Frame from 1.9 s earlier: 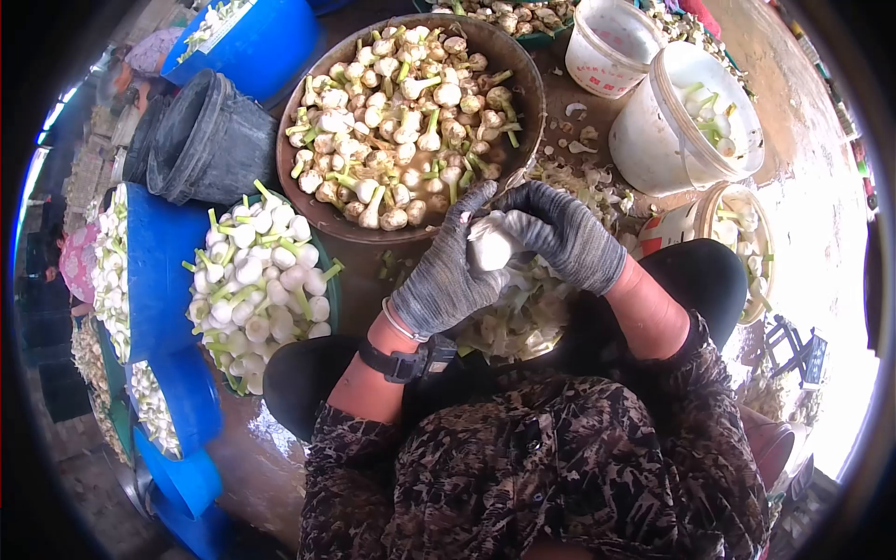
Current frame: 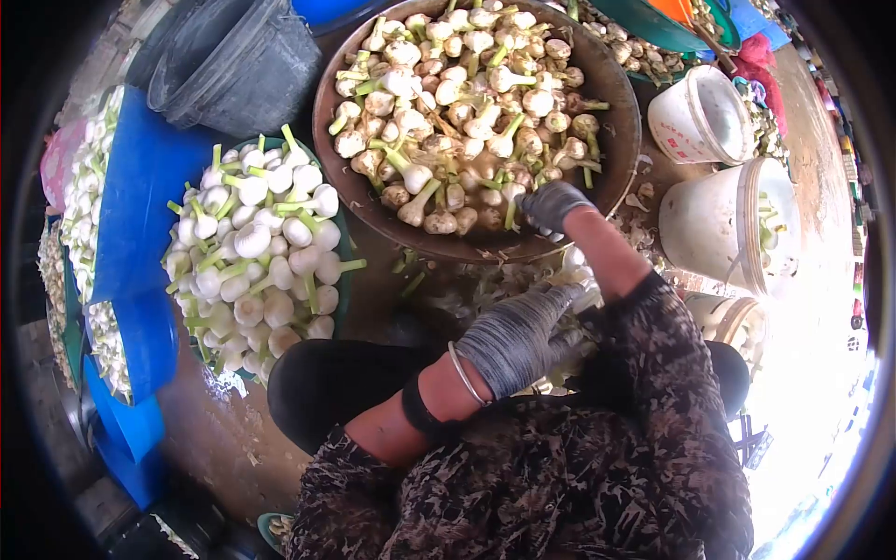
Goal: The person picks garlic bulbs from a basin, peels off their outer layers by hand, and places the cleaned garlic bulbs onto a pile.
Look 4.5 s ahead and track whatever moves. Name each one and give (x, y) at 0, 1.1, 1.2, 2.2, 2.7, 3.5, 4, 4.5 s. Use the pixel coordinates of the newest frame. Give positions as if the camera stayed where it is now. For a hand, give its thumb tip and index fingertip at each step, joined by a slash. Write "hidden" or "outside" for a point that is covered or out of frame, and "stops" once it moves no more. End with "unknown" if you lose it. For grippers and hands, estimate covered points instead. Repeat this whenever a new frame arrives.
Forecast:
garlic bulb with green stem: hidden (579, 274) (580, 277) (577, 306) (583, 309) (590, 311) (584, 299) (578, 310)
left hand: (576, 332)/(576, 288) (564, 279)/(570, 241) (571, 285)/(575, 247) (590, 319)/(592, 271) (595, 328)/(593, 283) (588, 321)/(602, 272) (577, 314)/(597, 255) (577, 321)/(596, 270)
right hand: (538, 210)/(528, 197) (618, 278)/(623, 267) (615, 284)/(623, 273) (608, 305)/(615, 296) (610, 308)/(620, 300) (620, 305)/(627, 298) (628, 304)/(635, 299) (614, 298)/(612, 291)

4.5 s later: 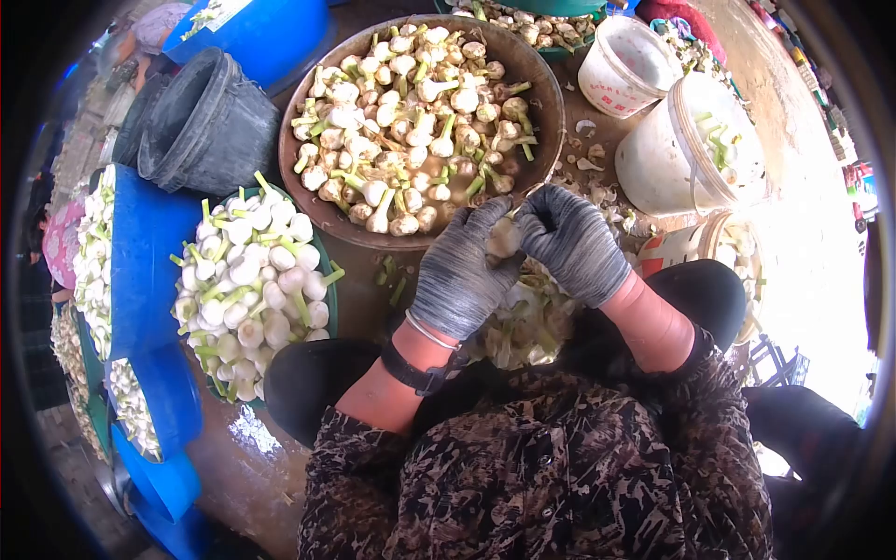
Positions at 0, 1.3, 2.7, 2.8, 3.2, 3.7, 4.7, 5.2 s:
garlic bulb with green stem: (503, 237) (506, 240) (536, 203) (546, 212) (564, 232) (564, 222) (576, 241) (575, 237)
left hand: (509, 250)/(503, 196) (518, 259)/(504, 196) (541, 215)/(529, 178) (554, 224)/(541, 186) (565, 251)/(558, 206) (552, 230)/(557, 195) (573, 259)/(570, 215) (573, 258)/(575, 202)
right hand: (530, 215)/(530, 212) (533, 240)/(541, 227) (582, 224)/(580, 206) (597, 211)/(592, 188) (595, 193)/(602, 185) (580, 259)/(571, 241) (613, 222)/(618, 215) (589, 272)/(573, 254)

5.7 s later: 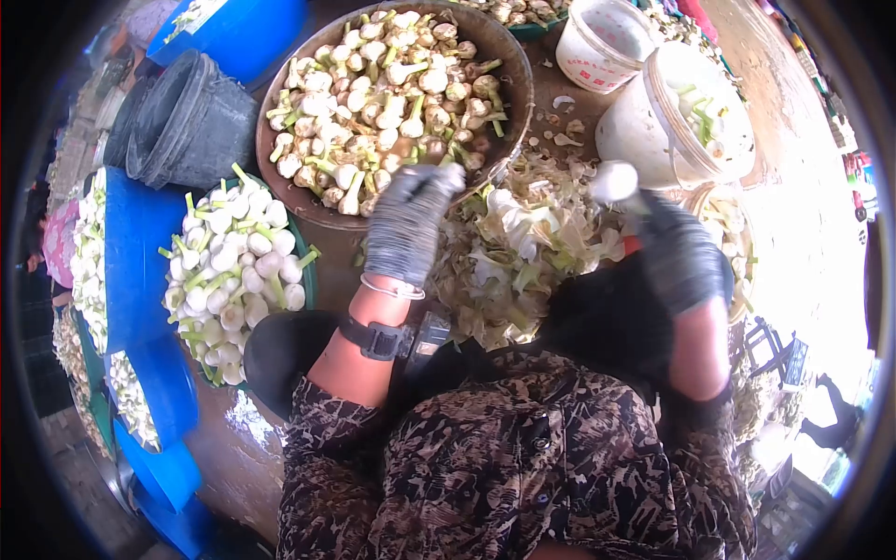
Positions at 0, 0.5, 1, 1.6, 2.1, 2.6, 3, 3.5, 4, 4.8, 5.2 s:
garlic bulb with green stem: (473, 160) (473, 160) (431, 168) (445, 177) (458, 187) (448, 189) (447, 193) (445, 194) (447, 187) (450, 196) (444, 206)
left hand: (459, 182)/(464, 179) (479, 222)/(477, 195) (412, 193)/(408, 171) (435, 176)/(443, 156) (466, 196)/(451, 165) (462, 204)/(452, 167) (459, 204)/(449, 166) (435, 196)/(445, 158) (450, 193)/(451, 157) (458, 212)/(450, 168) (443, 219)/(451, 164)
right hand: (646, 221)/(647, 197) (485, 146)/(489, 131) (440, 161)/(451, 150) (492, 162)/(490, 146) (496, 183)/(503, 177) (483, 188)/(487, 180) (479, 185)/(488, 179) (542, 153)/(541, 142) (488, 190)/(493, 178) (497, 185)/(500, 180) (543, 163)/(546, 144)

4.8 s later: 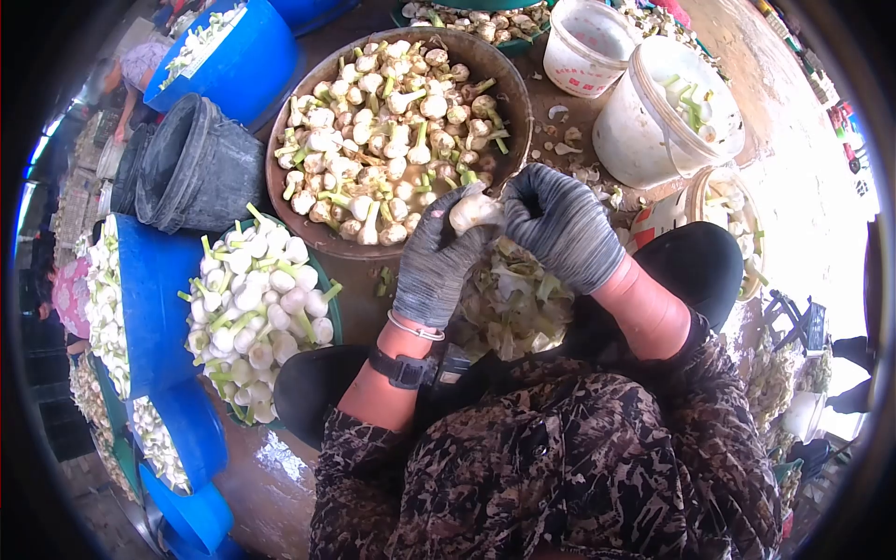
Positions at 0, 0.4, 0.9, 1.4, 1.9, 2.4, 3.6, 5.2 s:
garlic bulb with green stem: (475, 213) (472, 222) (486, 243) (484, 233) (480, 242) (476, 254) (519, 226) (543, 238)
left hand: (486, 226)/(472, 186) (477, 233)/(472, 182) (506, 264)/(492, 189) (498, 245)/(496, 191) (492, 259)/(493, 198) (498, 293)/(491, 205) (522, 248)/(512, 199) (527, 232)/(537, 198)
right hand: (519, 197)/(521, 192) (558, 171)/(558, 153) (515, 227)/(515, 216) (502, 214)/(507, 209) (508, 235)/(505, 224) (494, 229)/(492, 216) (549, 207)/(541, 211) (554, 211)/(555, 199)

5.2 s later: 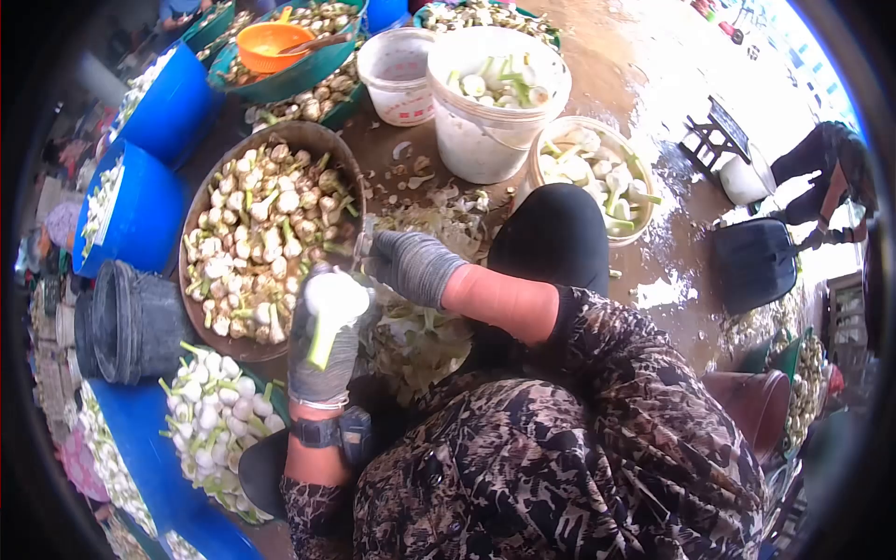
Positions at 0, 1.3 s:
left hand: (307, 306)/(325, 269) (294, 301)/(291, 282)
right hand: (363, 265)/(367, 251) (299, 207)/(304, 202)

